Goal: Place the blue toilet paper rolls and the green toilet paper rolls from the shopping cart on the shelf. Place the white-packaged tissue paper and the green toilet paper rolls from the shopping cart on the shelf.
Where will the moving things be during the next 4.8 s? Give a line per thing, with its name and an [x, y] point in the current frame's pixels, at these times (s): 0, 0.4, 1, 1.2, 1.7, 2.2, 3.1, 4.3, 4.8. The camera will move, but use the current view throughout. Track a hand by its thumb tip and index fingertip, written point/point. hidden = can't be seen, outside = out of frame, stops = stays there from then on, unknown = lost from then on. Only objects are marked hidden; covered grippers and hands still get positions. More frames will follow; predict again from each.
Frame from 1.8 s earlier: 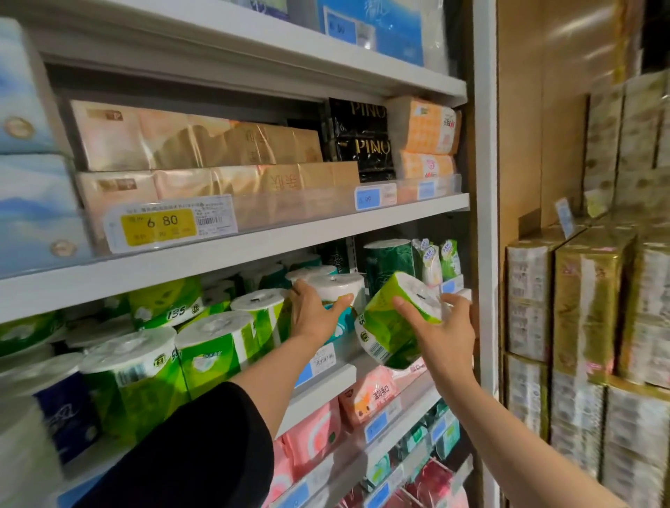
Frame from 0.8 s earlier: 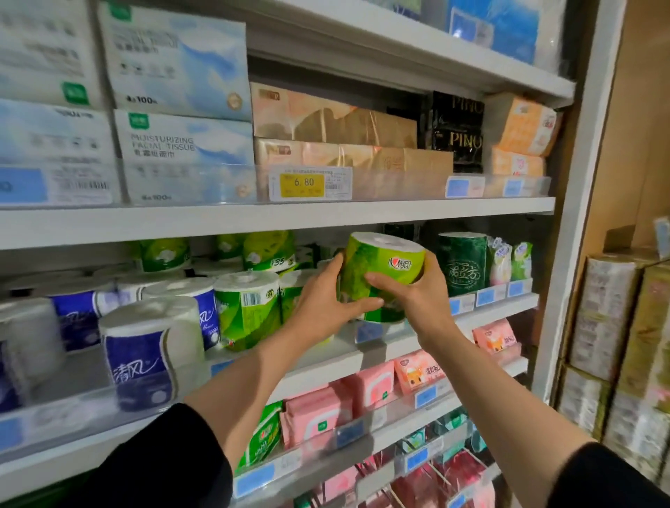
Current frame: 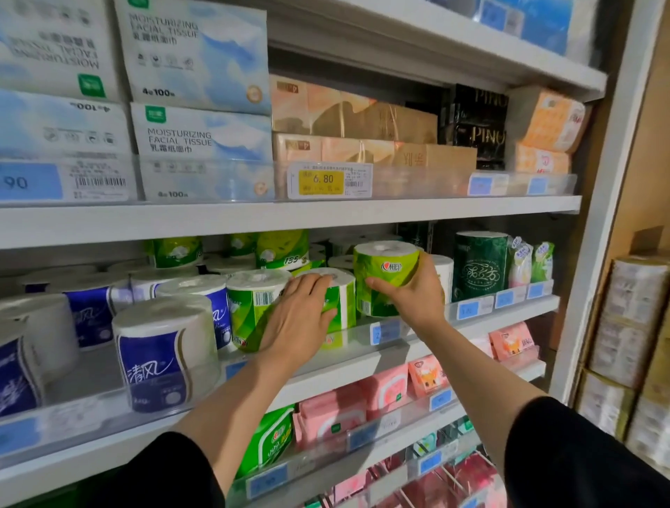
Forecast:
light green toilet paper roll: [385, 278] [382, 295] stops
left hand: [337, 303]/[332, 268] [333, 303]/[329, 270] [448, 475]/[463, 455] outside outside outside outside outside outside/[468, 467]
right hand: [363, 280]/[400, 255] [363, 303]/[399, 290] [476, 425]/[504, 398] outside outside outside outside outside outside/[647, 485]

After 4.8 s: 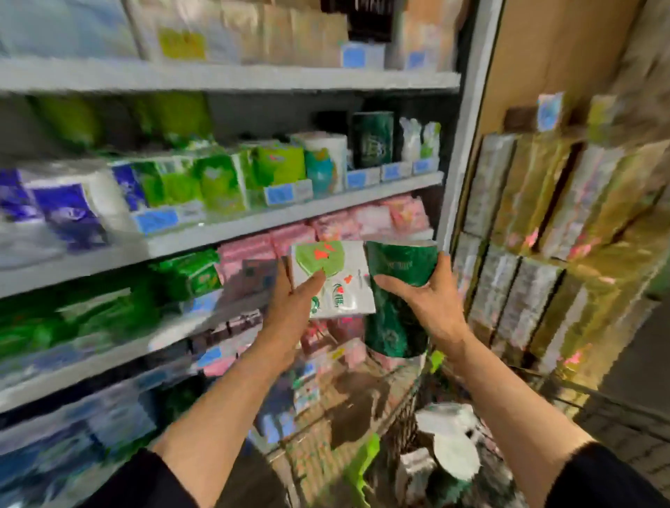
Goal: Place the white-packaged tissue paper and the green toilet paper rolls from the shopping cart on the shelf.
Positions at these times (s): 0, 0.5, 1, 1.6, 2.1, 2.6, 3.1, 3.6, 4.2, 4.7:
white tissue pack with green circle: [332, 279] [297, 199] [328, 156] [319, 161] [319, 164] [315, 170] [282, 180] [61, 219] outside outside
dark green toilet paper roll: [400, 297] [379, 200] [398, 124] [392, 124] [385, 130] [368, 143] [368, 134] hidden hidden hidden
left hand: [319, 277]/[309, 258] [292, 192]/[268, 172] [325, 153]/[312, 140] [318, 162]/[302, 144] [319, 165]/[304, 144] [316, 169]/[298, 151] [277, 178]/[266, 171] [32, 221]/[22, 199] outside outside
right hand: [376, 281]/[413, 256] [358, 192]/[398, 165] [380, 122]/[422, 98] [378, 128]/[420, 109] [369, 139]/[407, 115] [356, 145]/[383, 129] [322, 151]/[325, 157] [66, 226]/[65, 167] outside outside

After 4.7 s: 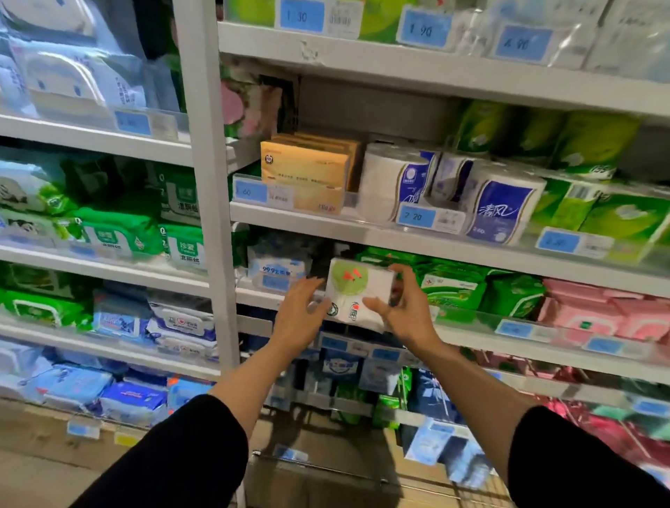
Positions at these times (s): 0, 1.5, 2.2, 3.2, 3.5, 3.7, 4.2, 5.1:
white tissue pack with green circle: [359, 295] [361, 288] outside outside outside outside outside hidden
left hand: [329, 299]/[322, 279] [290, 280]/[281, 257] [378, 65]/[375, 1] [388, 14]/outside [405, 4]/outside [406, 10]/outside [417, 31]/outside outside
right hand: [362, 300]/[385, 270] [370, 298]/[386, 268] outside outside outside outside outside outside

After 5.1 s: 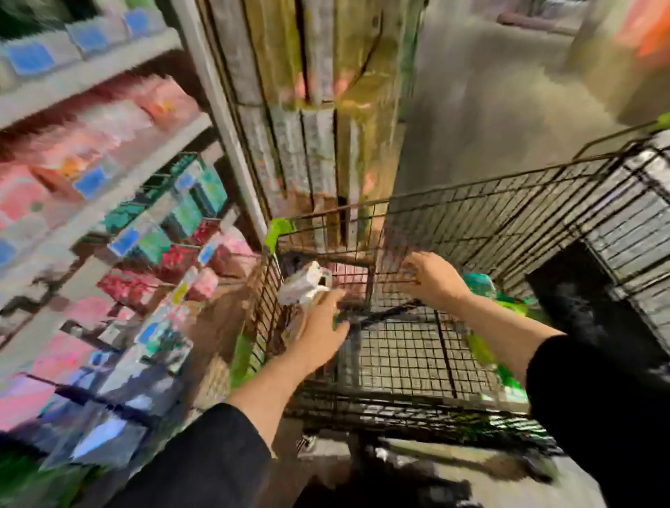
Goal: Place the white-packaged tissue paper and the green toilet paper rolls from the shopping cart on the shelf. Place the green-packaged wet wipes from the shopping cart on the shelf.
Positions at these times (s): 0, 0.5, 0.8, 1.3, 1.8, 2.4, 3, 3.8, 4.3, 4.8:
lime green tissue pack: hidden [505, 311] [502, 309] [460, 318] [448, 320] [439, 306] [431, 304] outside hidden hidden
lime green tissue pack: hidden hidden hidden [523, 325] [499, 338] [464, 323] [464, 309] outside hidden hidden
left hand: [347, 320]/[346, 291] [432, 329]/[427, 306] [466, 325]/[455, 312] [461, 314]/[442, 307] [453, 315]/[435, 311] [463, 300]/[426, 288] [431, 302]/[429, 292] outside unknown
right hand: [396, 283]/[402, 268] [498, 332]/[518, 301] [505, 322]/[509, 301] [500, 318]/[501, 309] [506, 344]/[500, 326] [466, 310]/[461, 308] [468, 296]/[465, 296] outside unknown

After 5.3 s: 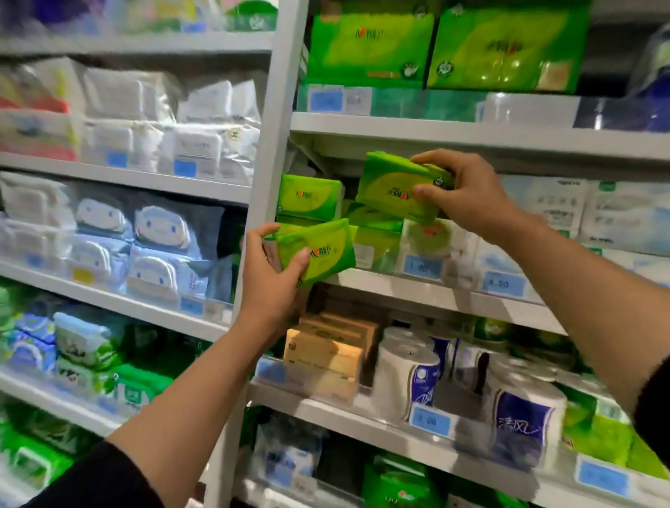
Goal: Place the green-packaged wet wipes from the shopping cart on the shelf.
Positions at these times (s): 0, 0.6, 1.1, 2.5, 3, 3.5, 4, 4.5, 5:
lime green tissue pack: [313, 252] [302, 243] [323, 238] [377, 164] [408, 168] [402, 165] [380, 165] stops
lime green tissue pack: [403, 188] [372, 207] stops
left hand: [305, 250]/[282, 227] [295, 236]/[277, 219] [308, 231]/[293, 212] [347, 216]/[339, 163] [362, 216]/[355, 173] [360, 217]/[355, 173] [352, 224]/[340, 180] [347, 244]/[337, 190] [453, 330]/[456, 288]
right hand: [411, 189]/[408, 162] [380, 201]/[376, 189] [386, 189]/[387, 180] [396, 172]/[425, 146] [430, 172]/[441, 158] [421, 166]/[429, 161] [395, 164]/[402, 163] [412, 175]/[426, 171] [471, 282]/[467, 280]

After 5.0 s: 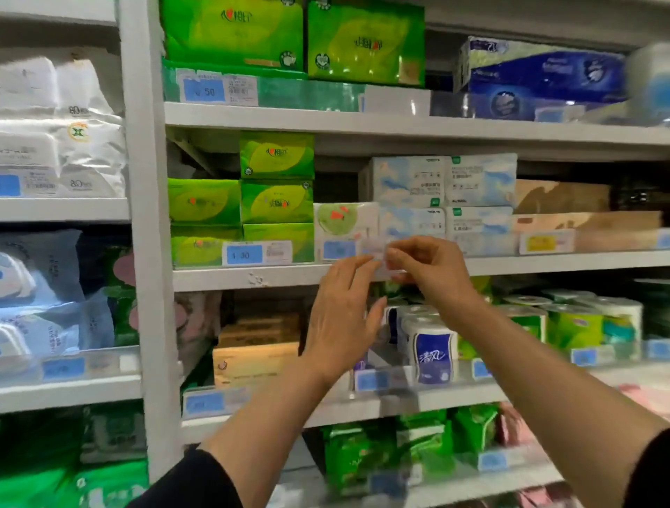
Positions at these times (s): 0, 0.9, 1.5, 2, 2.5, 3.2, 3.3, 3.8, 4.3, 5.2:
dark green wet wipes pack: hidden hidden hidden hidden hidden hidden hidden outside outside [244, 316]
lime green tissue pack: hidden hidden hidden hidden hidden hidden hidden outside outside [320, 239]
left hand: [383, 299]/[377, 262] outside unknown

